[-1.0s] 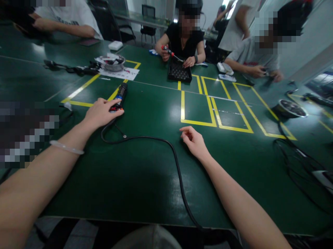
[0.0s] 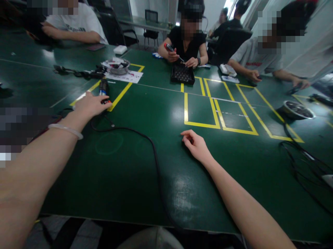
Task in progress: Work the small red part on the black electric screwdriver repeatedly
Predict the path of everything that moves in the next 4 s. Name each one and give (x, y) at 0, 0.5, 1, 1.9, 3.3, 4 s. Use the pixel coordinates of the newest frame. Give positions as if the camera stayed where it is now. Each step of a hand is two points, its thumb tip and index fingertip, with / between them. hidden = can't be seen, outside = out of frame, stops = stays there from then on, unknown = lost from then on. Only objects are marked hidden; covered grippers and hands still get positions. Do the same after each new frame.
black corded electric screwdriver: (103, 91) (109, 98) (144, 120) (165, 131) stops
left hand: (115, 103)/(106, 97) (121, 108)/(115, 104) (153, 132)/(152, 128) (171, 159)/(171, 140) (169, 158)/(168, 137) (169, 158)/(168, 137)
right hand: (185, 140)/(181, 136) (184, 139)/(180, 136) (186, 136)/(182, 134) (171, 151)/(172, 149) (174, 150)/(173, 146) (171, 149)/(173, 147)

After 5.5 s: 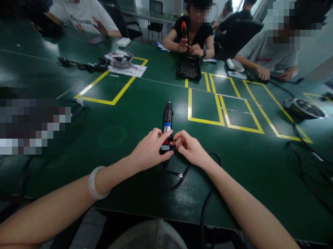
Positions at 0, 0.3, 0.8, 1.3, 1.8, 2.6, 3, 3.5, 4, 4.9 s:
black corded electric screwdriver: (167, 127) (165, 125) (164, 125) (131, 101) (109, 84) (123, 96) (158, 116) (173, 121) stops
small red part: (175, 143) (171, 143) (166, 143) (131, 113) hidden hidden (163, 131) (172, 133) (182, 136) (179, 139)
left hand: (171, 152)/(172, 133) (171, 147)/(171, 132) (168, 144)/(169, 129) (136, 115)/(133, 103) (116, 94)/(102, 88) (130, 106)/(125, 98) (166, 133)/(166, 121) (178, 141)/(178, 129) (173, 143)/(174, 126) (172, 144)/(174, 126)
right hand: (179, 148)/(174, 141) (177, 151)/(169, 141) (183, 143)/(177, 132) (192, 133)/(189, 126) (192, 132)/(189, 128) (190, 133)/(186, 131) (177, 139)/(175, 133) (175, 141)/(179, 139) (183, 135)/(183, 133) (179, 141)/(179, 139)

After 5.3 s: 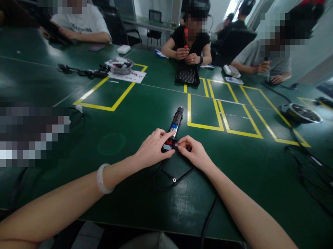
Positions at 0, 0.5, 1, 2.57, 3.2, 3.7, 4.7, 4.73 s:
black corded electric screwdriver: (174, 129) (174, 129) (174, 129) (161, 122) (112, 93) (126, 102) (159, 122) (161, 123)
small red part: (178, 145) (178, 145) (178, 147) (158, 134) hidden hidden (163, 138) (165, 139)
left hand: (172, 151)/(174, 132) (173, 150)/(174, 132) (172, 150)/(174, 132) (162, 138)/(163, 121) (120, 101)/(113, 95) unknown
right hand: (178, 148)/(179, 146) (177, 148)/(178, 145) (178, 148)/(178, 147) (188, 141)/(184, 138) (188, 140)/(184, 140) (186, 141)/(183, 141) (179, 146)/(175, 142) (178, 147)/(175, 142)

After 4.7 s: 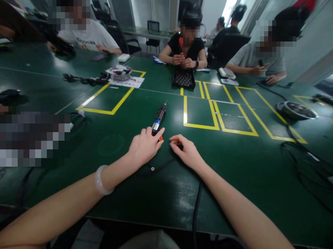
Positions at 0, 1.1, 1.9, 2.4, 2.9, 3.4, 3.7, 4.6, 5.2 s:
black corded electric screwdriver: (157, 124) (165, 129) (167, 130) (167, 130) (166, 129) (165, 128) (153, 123) (107, 98) (111, 101)
small red part: (161, 139) (175, 143) (173, 145) (172, 146) (171, 146) (164, 144) (153, 136) (129, 120) (114, 110)
left hand: (163, 141)/(163, 129) (164, 148)/(168, 133) (166, 150)/(168, 134) (166, 150)/(169, 135) (168, 149)/(169, 134) (166, 147)/(168, 132) (156, 138)/(156, 125) (115, 106)/(108, 101) (119, 110)/(115, 104)
right hand: (173, 145)/(170, 141) (176, 143)/(177, 141) (171, 148)/(172, 146) (171, 148)/(172, 147) (173, 151)/(169, 144) (180, 145)/(176, 138) (188, 138)/(185, 134) (185, 139)/(183, 137) (184, 139)/(181, 137)

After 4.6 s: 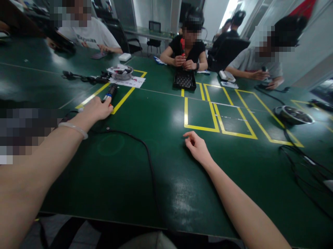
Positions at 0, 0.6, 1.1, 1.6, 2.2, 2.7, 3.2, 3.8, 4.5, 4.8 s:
black corded electric screwdriver: (108, 97) (113, 101) (149, 125) (171, 132) stops
small red part: (130, 120) (115, 109) (152, 138) (161, 142) (174, 148) (173, 148) (173, 148) (172, 151) stops
left hand: (116, 105)/(109, 100) (120, 109)/(116, 104) (155, 140)/(156, 128) (175, 150)/(174, 138) (159, 142)/(168, 136) (159, 144)/(168, 135) (162, 152)/(169, 135) stops
right hand: (186, 141)/(184, 138) (185, 141)/(182, 139) (170, 150)/(167, 145) (171, 148)/(175, 145) (175, 146)/(174, 145) (173, 149)/(173, 144) (173, 152)/(173, 148) (173, 155)/(172, 154) stops

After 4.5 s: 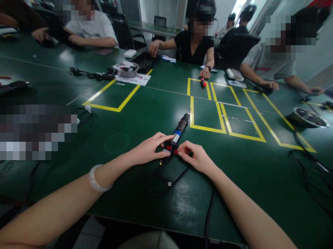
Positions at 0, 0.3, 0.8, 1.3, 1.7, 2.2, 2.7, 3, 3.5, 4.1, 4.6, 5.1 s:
black corded electric screwdriver: (177, 134) (177, 135) (176, 135) (176, 134) (175, 136) (160, 122) (123, 98) (117, 95) (116, 95) (140, 113) (170, 128) (171, 128)
small red part: (177, 151) (177, 152) (175, 152) (176, 152) (174, 152) (158, 136) (124, 107) (122, 106) (118, 105) (144, 124) (175, 145) (179, 146)
left hand: (170, 154)/(176, 137) (170, 154)/(176, 137) (169, 154)/(176, 138) (172, 155)/(176, 138) (173, 156)/(175, 136) (159, 138)/(159, 121) (128, 110)/(121, 99) (121, 107)/(114, 98) (123, 106)/(115, 97) (149, 126)/(146, 116) (174, 147)/(176, 136) (175, 150)/(177, 136)
right hand: (179, 154)/(179, 153) (180, 155)/(178, 154) (179, 156)/(175, 156) (177, 155)/(174, 153) (177, 156)/(171, 152) (186, 147)/(181, 142) (189, 144)/(185, 141) (189, 144)/(185, 141) (187, 144)/(185, 142) (184, 140)/(182, 141) (175, 149)/(175, 146) (178, 149)/(178, 145)

